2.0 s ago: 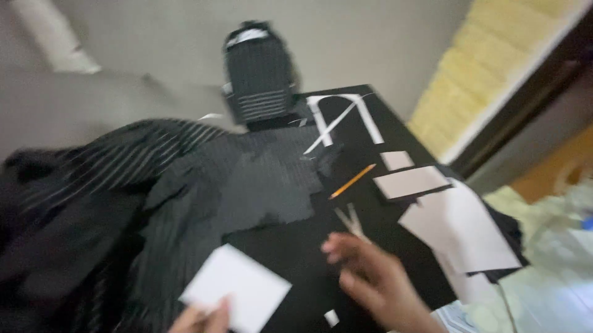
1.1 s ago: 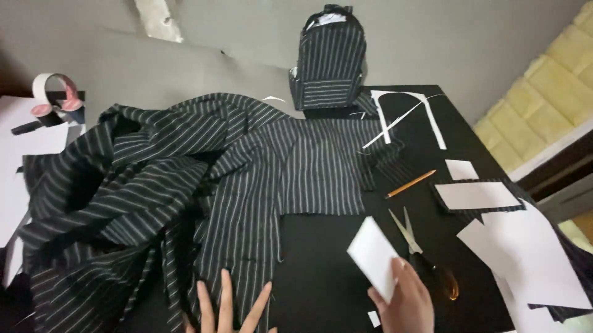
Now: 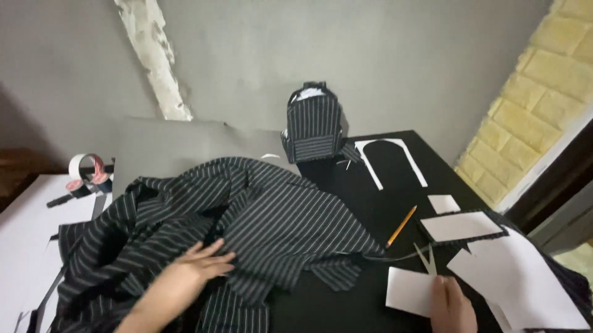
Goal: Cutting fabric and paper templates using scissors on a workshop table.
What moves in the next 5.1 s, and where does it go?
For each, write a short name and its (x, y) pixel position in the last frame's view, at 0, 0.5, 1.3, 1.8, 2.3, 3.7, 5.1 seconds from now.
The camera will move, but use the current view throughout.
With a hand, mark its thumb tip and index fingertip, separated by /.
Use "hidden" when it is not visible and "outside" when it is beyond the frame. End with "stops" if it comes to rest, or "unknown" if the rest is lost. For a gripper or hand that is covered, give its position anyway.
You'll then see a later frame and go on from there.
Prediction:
white rectangular paper template: (412, 291) (370, 326) outside (332, 331) (324, 321) outside outside
black pinstriped fabric: (208, 240) (197, 253) (203, 233) (203, 233) (203, 233) (197, 264) (196, 265)
long thin white paper strip: (400, 257) (400, 257) (412, 330) (370, 314) (406, 188) (380, 187) (380, 187)
left hand: (218, 278)/(234, 268) (286, 300)/(300, 274) outside unknown
right hand: (440, 276)/(446, 299) (383, 296)/(386, 306) (357, 321)/(363, 327) outside/(416, 327) (436, 197)/(433, 206) (277, 319)/(275, 312) outside

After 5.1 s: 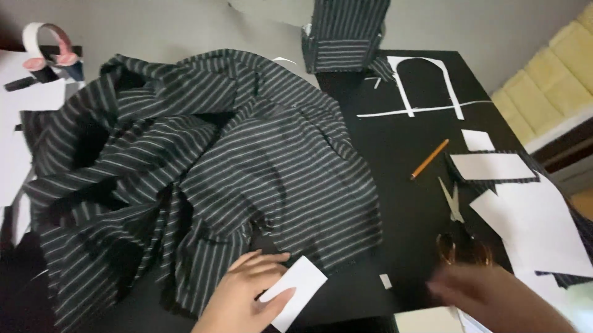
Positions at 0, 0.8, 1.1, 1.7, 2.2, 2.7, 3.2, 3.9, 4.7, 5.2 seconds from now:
white rectangular paper template: (294, 292) (290, 285) (288, 282) (279, 268) (233, 257) (378, 241) (391, 206) (409, 200) (348, 244) (344, 249)
black pinstriped fabric: (199, 176) (199, 174) (201, 175) (199, 178) (215, 172) (215, 179) (210, 176) (218, 172) stops
left hand: (292, 291)/(294, 282) (289, 286)/(293, 277) (287, 285)/(291, 273) (276, 275)/(283, 264) (241, 255)/(250, 239) (328, 277)/(331, 253) (299, 281)/(308, 266) (358, 230)/(367, 202) (281, 260)/(292, 248) (299, 286)/(308, 262)
right hand: (437, 290)/(433, 301) (367, 242)/(350, 217) (392, 246)/(379, 211) (370, 214)/(378, 190) (419, 198)/(426, 187) (389, 252)/(384, 243) (404, 203)/(395, 205) (420, 206)/(415, 207) (352, 249)/(375, 232) (353, 251)/(373, 240)

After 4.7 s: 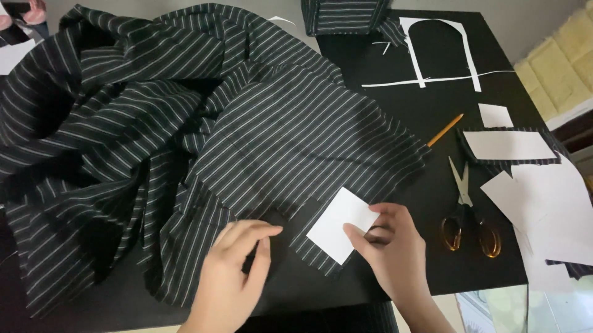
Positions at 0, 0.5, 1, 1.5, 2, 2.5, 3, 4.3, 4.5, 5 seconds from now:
white rectangular paper template: (343, 225) (339, 230) (329, 237) (327, 238) (329, 238) (368, 195) (376, 162) (368, 170) (337, 209) (328, 242)
left hand: (267, 243)/(280, 230) (288, 269)/(298, 244) (285, 263)/(291, 243) (284, 262)/(288, 242) (285, 262)/(289, 242) (292, 270)/(304, 244) (309, 284)/(314, 267) (316, 307)/(318, 267) (312, 300)/(314, 269) (304, 298)/(305, 275)
right hand: (346, 231)/(372, 213) (348, 232)/(370, 221) (350, 229)/(358, 239) (347, 230)/(360, 236) (349, 231)/(361, 232) (396, 198)/(396, 205) (400, 167)/(384, 172) (396, 174)/(383, 187) (370, 207)/(369, 219) (349, 226)/(372, 243)

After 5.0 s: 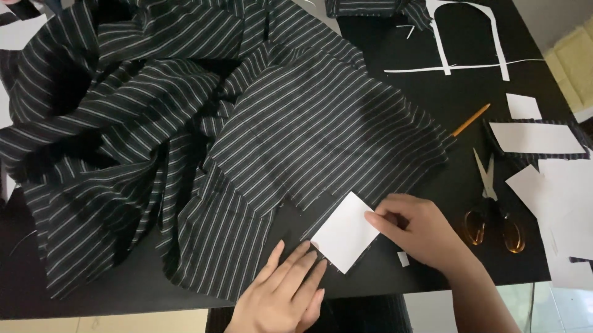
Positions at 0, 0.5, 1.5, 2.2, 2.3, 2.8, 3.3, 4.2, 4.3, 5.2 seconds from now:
white rectangular paper template: (347, 232) (345, 230) (346, 230) (347, 230) (347, 231) (346, 231) (348, 229) (348, 229) (348, 229) (357, 222)
left hand: (322, 288)/(324, 265) (320, 284)/(323, 262) (324, 280)/(332, 253) (323, 279)/(332, 254) (324, 279)/(332, 254) (322, 270)/(327, 247) (302, 247)/(306, 231) (299, 246)/(302, 235) (319, 250)/(313, 255) (360, 238)/(371, 217)
right hand: (369, 217)/(392, 235) (368, 216)/(397, 232) (367, 218)/(397, 233) (369, 221)/(388, 225) (369, 222)/(389, 225) (368, 220)/(388, 228) (348, 226)/(372, 220) (348, 227)/(369, 224) (348, 227)/(370, 226) (390, 204)/(397, 197)

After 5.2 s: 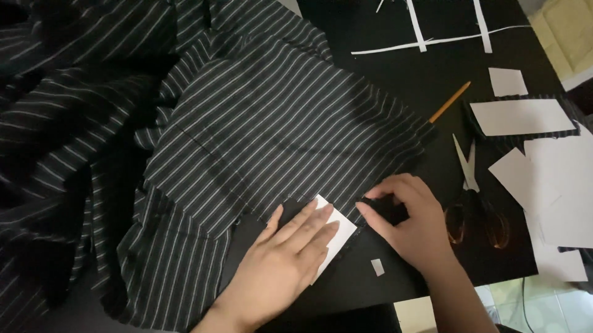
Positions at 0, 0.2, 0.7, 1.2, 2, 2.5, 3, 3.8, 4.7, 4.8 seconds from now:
white rectangular paper template: (322, 235) (324, 235) (318, 228) (316, 226) (314, 228) (315, 221) (314, 221) stops
scissors with amber and black handles: (472, 191) (472, 191) (472, 191) (475, 202) (452, 274) (434, 265) (430, 263) (424, 252) (416, 252) (416, 252)
left hand: (327, 253)/(338, 228) (325, 252)/(337, 230) (317, 257)/(333, 218) (306, 260)/(334, 224) (320, 254)/(339, 227) (324, 249)/(340, 220) (321, 244)/(339, 221) (321, 247)/(338, 224) stops
right hand: (361, 207)/(369, 199) (361, 207)/(369, 200) (467, 223)/(491, 246) (467, 229)/(497, 238) (457, 292)/(471, 310) (437, 282)/(466, 290) (437, 282)/(468, 288) (429, 272)/(464, 277) (423, 273)/(457, 274) (422, 273)/(458, 276)

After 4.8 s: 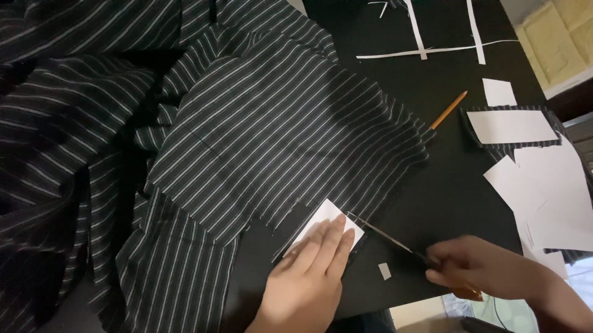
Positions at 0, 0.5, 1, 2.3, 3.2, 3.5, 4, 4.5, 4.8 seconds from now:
white rectangular paper template: (324, 231) (324, 232) (324, 233) (324, 233) (324, 234) (324, 236) (335, 230) (328, 252) (328, 247)
scissors with amber and black handles: (418, 255) (417, 256) (413, 252) (399, 239) (391, 225) (391, 225) (436, 259) (465, 240) (376, 259)
left hand: (332, 257)/(350, 231) (335, 260)/(349, 231) (330, 261)/(349, 234) (329, 263)/(349, 235) (329, 262)/(348, 236) (329, 266)/(349, 236) (345, 260)/(347, 244) (273, 253)/(284, 240) (286, 247)/(286, 224)
right hand: (425, 276)/(459, 278) (423, 275)/(452, 285) (419, 271)/(444, 284) (400, 258)/(430, 270) (397, 244)/(420, 257) (397, 244)/(423, 251) (458, 281)/(464, 303) (449, 279)/(429, 275) (357, 292)/(372, 297)

